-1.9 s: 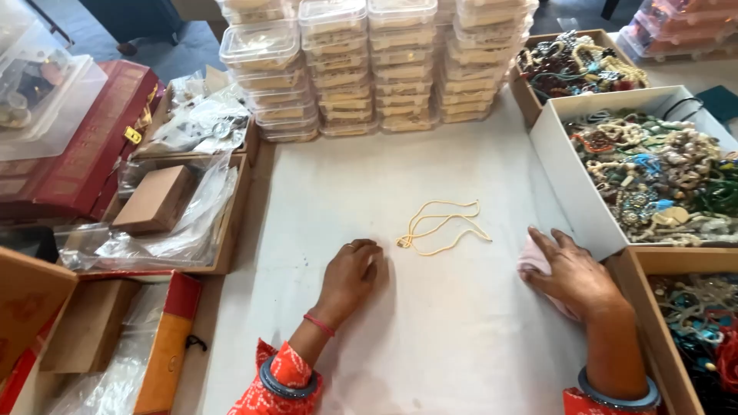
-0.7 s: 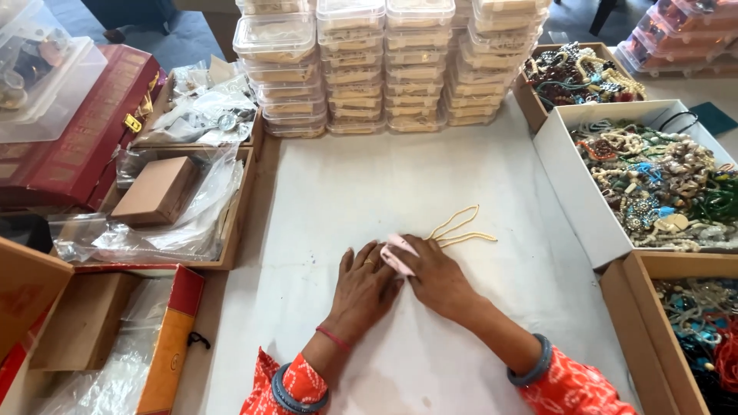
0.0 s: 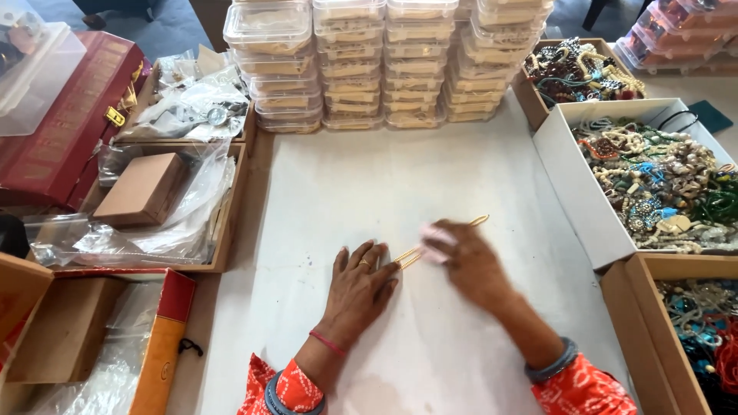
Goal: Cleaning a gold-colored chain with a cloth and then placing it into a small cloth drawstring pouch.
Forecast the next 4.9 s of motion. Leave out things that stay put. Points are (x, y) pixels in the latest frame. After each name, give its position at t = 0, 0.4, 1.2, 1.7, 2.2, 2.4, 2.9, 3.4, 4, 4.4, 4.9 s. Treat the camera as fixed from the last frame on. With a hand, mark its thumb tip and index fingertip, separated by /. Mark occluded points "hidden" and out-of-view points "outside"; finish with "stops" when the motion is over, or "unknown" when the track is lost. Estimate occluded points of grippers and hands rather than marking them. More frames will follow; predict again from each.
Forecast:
gold-colored chain: (413, 256) (459, 233) (416, 255) (460, 232) (450, 238) (422, 250) (462, 228) (457, 233) (462, 229) (434, 248) (464, 240)
pale pink cloth: (436, 243) (418, 257) (442, 244) (418, 258) (409, 267) (456, 242) (424, 253) (416, 263) (417, 256) (535, 204) (529, 204)
left hand: (393, 284)/(398, 263) (393, 283)/(399, 264) (391, 283)/(397, 266) (392, 282)/(396, 269) (391, 283)/(395, 269) (391, 282)/(397, 265) (390, 281)/(398, 263) (392, 281)/(400, 264) (389, 281)/(397, 264) (389, 273)/(385, 259) (466, 249)/(464, 231)
right hand: (448, 259)/(425, 242) (433, 270)/(409, 251) (453, 260)/(426, 248) (432, 275)/(407, 257) (426, 280)/(400, 278) (455, 252)/(444, 246) (439, 269)/(411, 257) (429, 264)/(414, 252) (429, 273)/(405, 256) (534, 223)/(528, 203) (532, 218)/(526, 202)

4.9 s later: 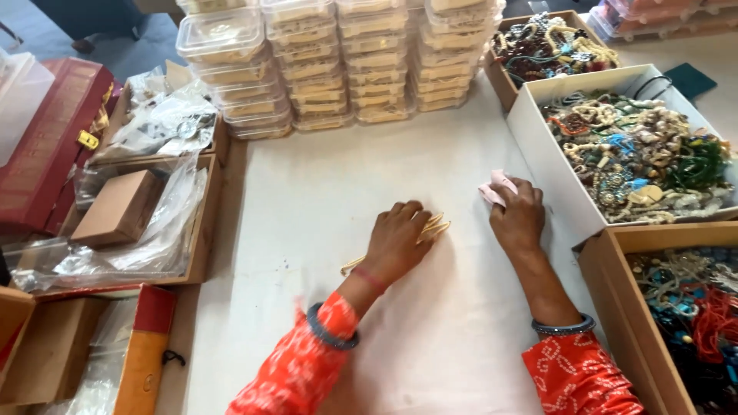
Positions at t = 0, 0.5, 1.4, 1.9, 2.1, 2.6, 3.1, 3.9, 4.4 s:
gold-colored chain: (429, 229) (358, 263) (414, 232) (414, 236) (397, 250) (372, 251) (413, 230) (393, 237) (383, 244)
pale pink cloth: (497, 188) (495, 190) (492, 190) (494, 191) (492, 192) (396, 243) (373, 254) (440, 215) (438, 206)
left hand: (430, 239)/(427, 221) (433, 224)/(436, 219) (342, 259)/(342, 244) (391, 282)/(392, 261) (348, 280)/(346, 267) (371, 282)/(360, 241) (370, 284)/(359, 243) (371, 284)/(361, 242) (350, 274)/(344, 252)
right hand: (501, 202)/(493, 186) (494, 206)/(490, 189) (495, 203)/(487, 188) (497, 204)/(489, 188) (495, 205)/(488, 188) (400, 263)/(380, 264) (389, 267)/(366, 264) (452, 232)/(424, 222) (447, 218)/(424, 205)

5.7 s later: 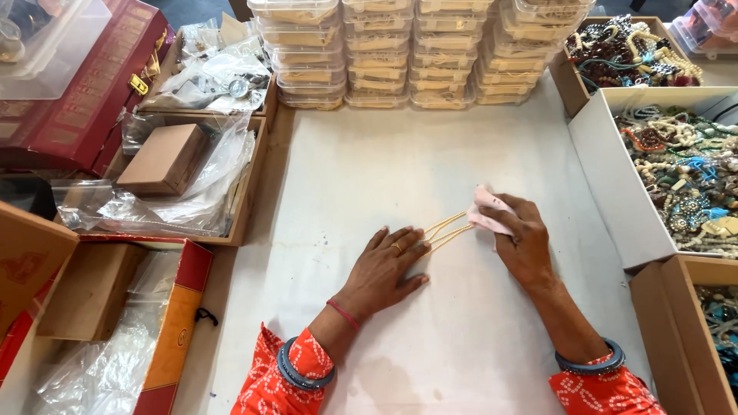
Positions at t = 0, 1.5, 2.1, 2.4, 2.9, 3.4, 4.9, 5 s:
gold-colored chain: (446, 231) (461, 238) (466, 234) (490, 219) (479, 225) (459, 235) (465, 230) (448, 241)
pale pink cloth: (490, 211) (517, 200) (524, 198) (447, 238) (434, 253) (494, 214) (511, 198) (476, 213)
left hand: (426, 276)/(426, 243) (423, 284)/(423, 262) (417, 276)/(419, 265) (416, 276)/(417, 265) (418, 280)/(419, 264) (419, 280)/(419, 262) (431, 277)/(430, 242) (432, 288)/(430, 253)
right hand: (499, 226)/(482, 207) (520, 219)/(506, 199) (526, 218)/(512, 194) (453, 260)/(430, 245) (440, 271)/(421, 259) (501, 232)/(485, 208) (519, 214)/(507, 195) (490, 224)/(481, 199)

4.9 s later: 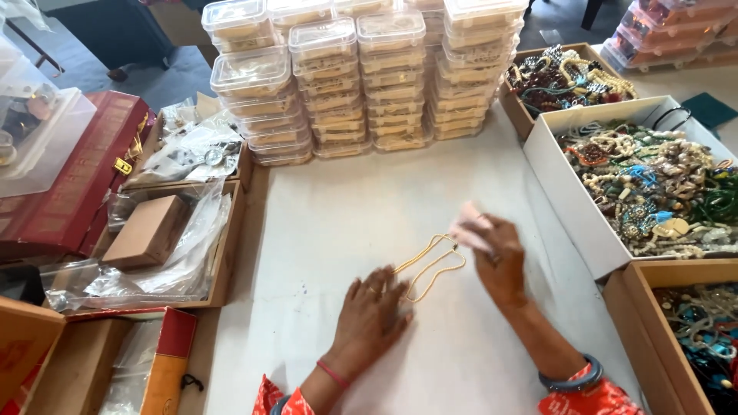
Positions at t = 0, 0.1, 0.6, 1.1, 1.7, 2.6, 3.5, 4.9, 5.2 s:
gold-colored chain: (431, 263) (417, 276) (430, 271) (428, 269) (457, 264) (472, 219) (392, 292) (405, 288) (429, 263)
pale pink cloth: (469, 227) (437, 246) (485, 225) (525, 211) (519, 213) (518, 213) (424, 267) (459, 247) (387, 298)
left hand: (405, 314)/(400, 279) (407, 325)/(401, 289) (399, 324)/(398, 292) (394, 316)/(395, 299) (456, 258)/(462, 251) (441, 217)/(450, 207) (364, 324)/(369, 319) (369, 333)/(373, 318) (366, 333)/(369, 319)
right hand: (480, 240)/(465, 225) (453, 254)/(438, 232) (489, 247)/(478, 219) (522, 235)/(517, 212) (511, 236)/(511, 216) (512, 234)/(510, 216) (441, 285)/(413, 277) (466, 266)/(441, 251) (403, 320)/(378, 310)

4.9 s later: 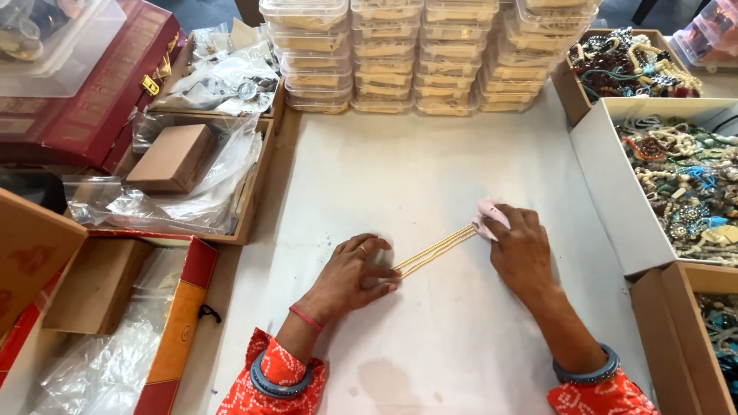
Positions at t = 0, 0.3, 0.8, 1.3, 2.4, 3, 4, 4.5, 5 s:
gold-colored chain: (434, 251) (462, 230) (436, 248) (423, 250) (412, 254) (413, 254) (431, 247) (440, 266) (438, 266)
pale pink cloth: (490, 219) (411, 260) (558, 208) (581, 225) stops
left hand: (392, 290)/(397, 277) (389, 290)/(393, 277) (387, 285)/(390, 279) (365, 249)/(361, 242) (463, 281)/(462, 277) (460, 278)/(461, 276) (424, 229)/(446, 233) (433, 234)/(457, 260) (434, 232)/(460, 260)
right hand: (496, 239)/(472, 220) (426, 283)/(402, 269) (541, 216)/(540, 200) (485, 232)/(479, 220) (467, 240)/(467, 235) (468, 242)/(466, 231) (443, 265)/(447, 260) (454, 266)/(442, 234) (456, 261)/(450, 254)

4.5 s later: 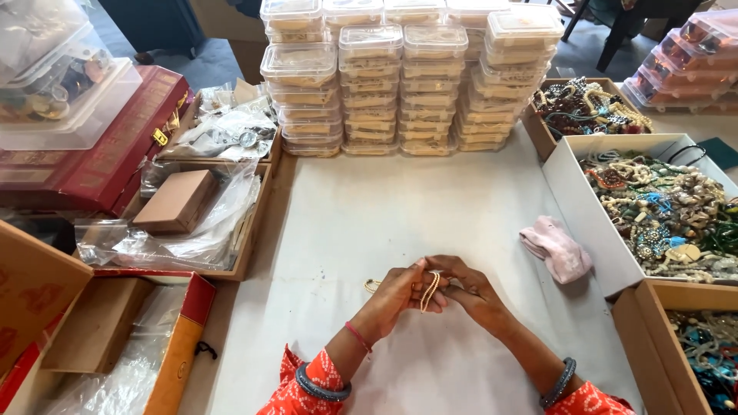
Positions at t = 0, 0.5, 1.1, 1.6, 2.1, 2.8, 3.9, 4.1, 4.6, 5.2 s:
gold-colored chain: (429, 289) (428, 289) (448, 274) (453, 274) (446, 265) (421, 268) (442, 289) (444, 287) (448, 284) (427, 258)
left hand: (421, 258)/(445, 284) (421, 256)/(448, 283) (429, 271)/(442, 285) (436, 289)/(449, 294) (411, 260)/(422, 267) (382, 233)/(391, 223) (438, 292)/(448, 292) (439, 293)/(446, 293) (433, 284)/(441, 296) (401, 247)/(424, 237)
right hand: (442, 289)/(430, 260) (444, 285)/(439, 279) (466, 263)/(462, 257) (474, 261)/(466, 256) (481, 254)/(474, 246) (435, 289)/(437, 292) (453, 268)/(453, 271) (451, 269)/(450, 271) (456, 264)/(457, 264) (438, 282)/(440, 275)

